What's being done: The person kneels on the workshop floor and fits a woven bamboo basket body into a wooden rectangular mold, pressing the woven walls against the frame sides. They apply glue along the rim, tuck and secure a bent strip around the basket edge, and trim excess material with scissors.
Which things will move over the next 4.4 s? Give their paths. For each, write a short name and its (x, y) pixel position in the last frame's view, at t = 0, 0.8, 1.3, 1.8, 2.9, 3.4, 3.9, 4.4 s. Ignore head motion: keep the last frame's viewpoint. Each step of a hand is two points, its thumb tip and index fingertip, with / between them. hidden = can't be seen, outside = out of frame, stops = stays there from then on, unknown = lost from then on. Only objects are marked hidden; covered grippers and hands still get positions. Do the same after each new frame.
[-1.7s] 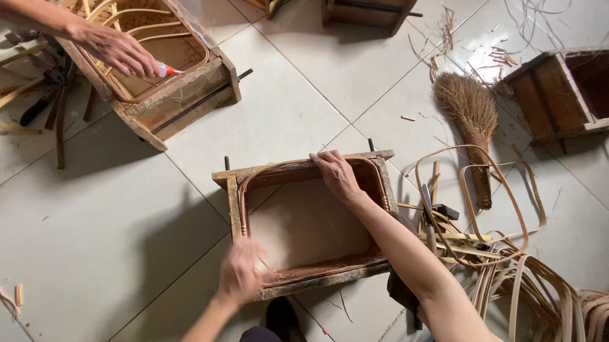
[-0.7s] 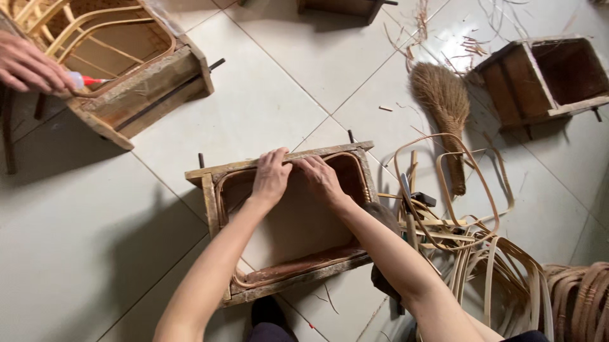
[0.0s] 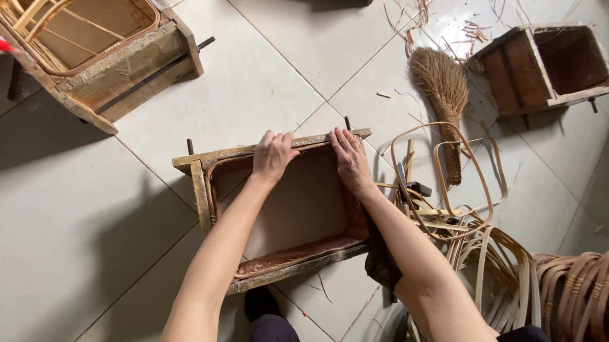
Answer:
rectangular wooden mold: (281, 211) (282, 213) (285, 209) (290, 210) (296, 201) (300, 204) stops
bent bamboo hoop: (442, 181) (442, 181) (442, 181) (442, 181) (442, 181) (443, 186) (448, 182) (329, 198)
left hand: (298, 153)/(291, 135) (250, 280)/(239, 258) (246, 286)/(237, 264) (190, 218)/(189, 200) (187, 225)/(180, 217) (179, 221)/(171, 217) (279, 205)/(285, 194) unknown
right hand: (343, 151)/(331, 128) (402, 176)/(395, 163) (367, 236)/(360, 222) (361, 184)/(359, 174) (365, 201)/(364, 184) (397, 194)/(400, 185) (402, 186)/(402, 177) (360, 274)/(342, 262)

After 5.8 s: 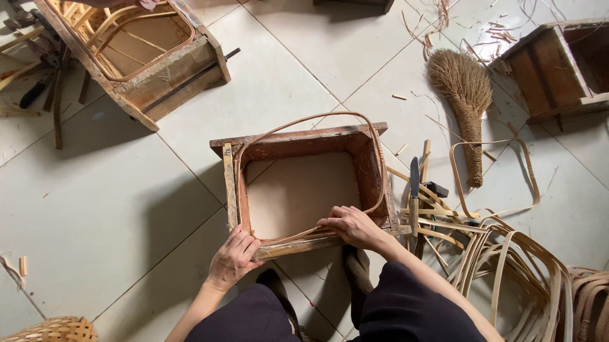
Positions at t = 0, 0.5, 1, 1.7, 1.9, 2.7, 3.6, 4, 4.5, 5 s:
bent bamboo hoop: (309, 179) (310, 183) (309, 187) (308, 204) (308, 203) (306, 194) (304, 190) (302, 189) stops
left hand: (262, 263)/(258, 241) (261, 266)/(258, 244) (263, 265)/(258, 244) (269, 256)/(264, 236) (268, 256)/(262, 236) (270, 264)/(261, 246) (247, 169)/(230, 171) (287, 154)/(291, 144) (314, 152)/(311, 147) (313, 143)/(309, 130)
right hand: (329, 227)/(318, 223) (365, 206)/(373, 180) (382, 216)/(385, 188) (383, 227)/(383, 225) (385, 227)/(389, 228) (344, 134)/(335, 127) (321, 155)/(309, 147) (321, 151)/(314, 143) (378, 155)/(373, 125) (376, 154)/(374, 121)

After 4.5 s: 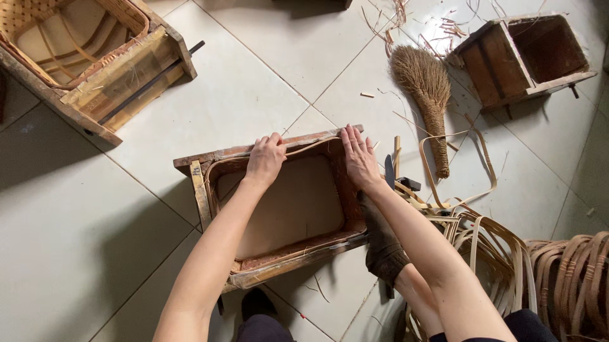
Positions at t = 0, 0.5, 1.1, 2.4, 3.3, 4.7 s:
woven bamboo basket body: hidden hidden hidden outside (307, 149) (291, 175)
left hand: (286, 156)/(283, 151) (284, 146)/(279, 133) (254, 275)/(241, 254) outside (261, 219)/(294, 164) (247, 176)/(239, 143)
right hand: (350, 153)/(343, 124) (348, 153)/(344, 121) (375, 159)/(369, 143) unknown

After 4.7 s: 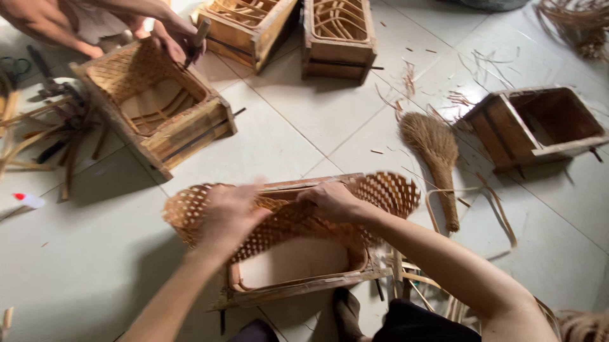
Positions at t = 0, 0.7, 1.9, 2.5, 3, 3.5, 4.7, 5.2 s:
woven bamboo basket body: (293, 217) (289, 233) (297, 240) (296, 235) (290, 241) (292, 242) (294, 246) (294, 250)
left hand: (256, 214)/(252, 187) (173, 248)/(182, 224) (272, 250)/(248, 223) (282, 239)/(284, 235) (290, 240)/(291, 239) (297, 254)/(293, 237) (313, 270)/(309, 252) (320, 277)/(314, 264)
right hand: (305, 210)/(298, 204) (307, 227)/(297, 220) (291, 235)/(291, 234) (356, 225)/(366, 203) (352, 237)/(348, 220) (348, 236)/(343, 214) (343, 202)/(343, 174) (348, 203)/(342, 177)

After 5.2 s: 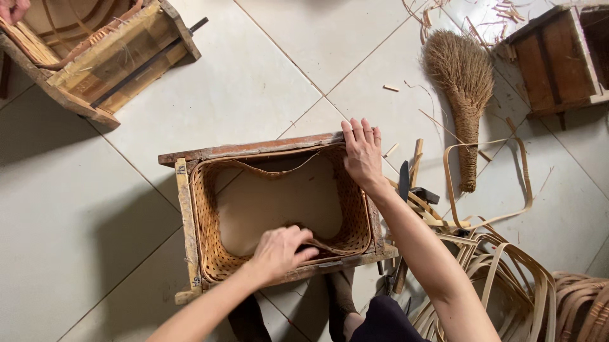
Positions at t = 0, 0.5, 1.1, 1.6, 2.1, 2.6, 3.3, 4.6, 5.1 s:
left hand: (313, 247)/(307, 232) (287, 172)/(280, 173) (265, 280)/(248, 252) (206, 167)/(201, 158) (200, 166)/(197, 162) (253, 199)/(243, 173) (307, 286)/(308, 251) (297, 175)/(282, 132) (284, 157)/(279, 141)
right hand: (351, 154)/(346, 121) (355, 150)/(346, 118) (299, 183)/(293, 166) (275, 159)/(274, 150) (277, 156)/(278, 151) (312, 159)/(311, 131) (291, 252)/(278, 248) (302, 161)/(297, 150) (300, 150)/(301, 148)

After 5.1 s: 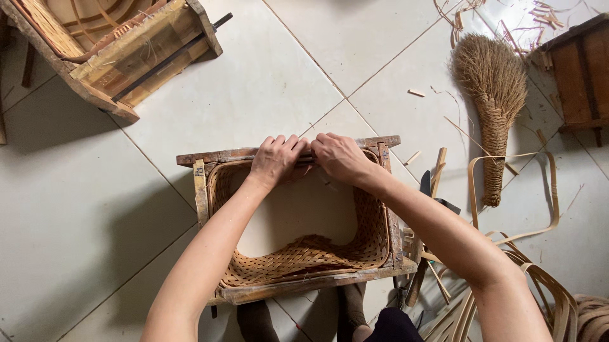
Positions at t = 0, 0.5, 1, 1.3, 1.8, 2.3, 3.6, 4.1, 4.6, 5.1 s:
bent bamboo hoop: (514, 196) (514, 196) (514, 196) (514, 196) (514, 196) (514, 196) (308, 210) (305, 209) (295, 209) (295, 208)
woven bamboo basket body: (298, 219) (298, 220) (296, 222) (296, 222) (292, 222) (283, 228) (297, 219) stops
left hand: (304, 158)/(299, 142) (302, 166)/(301, 143) (300, 164)/(299, 146) (312, 183)/(306, 148) (305, 299)/(319, 271) (305, 305)/(318, 270) (323, 258)/(334, 255) (308, 257)/(314, 250) (296, 222)/(307, 211) (274, 180)/(277, 169)
right hand: (320, 152)/(322, 150) (279, 202)/(278, 189) (272, 178)/(269, 173) (280, 210)/(272, 200) (296, 280)/(280, 267) (417, 182)/(418, 166) (339, 163)/(337, 159) (357, 152)/(363, 148) (374, 170)/(361, 155) (370, 205)/(368, 185)

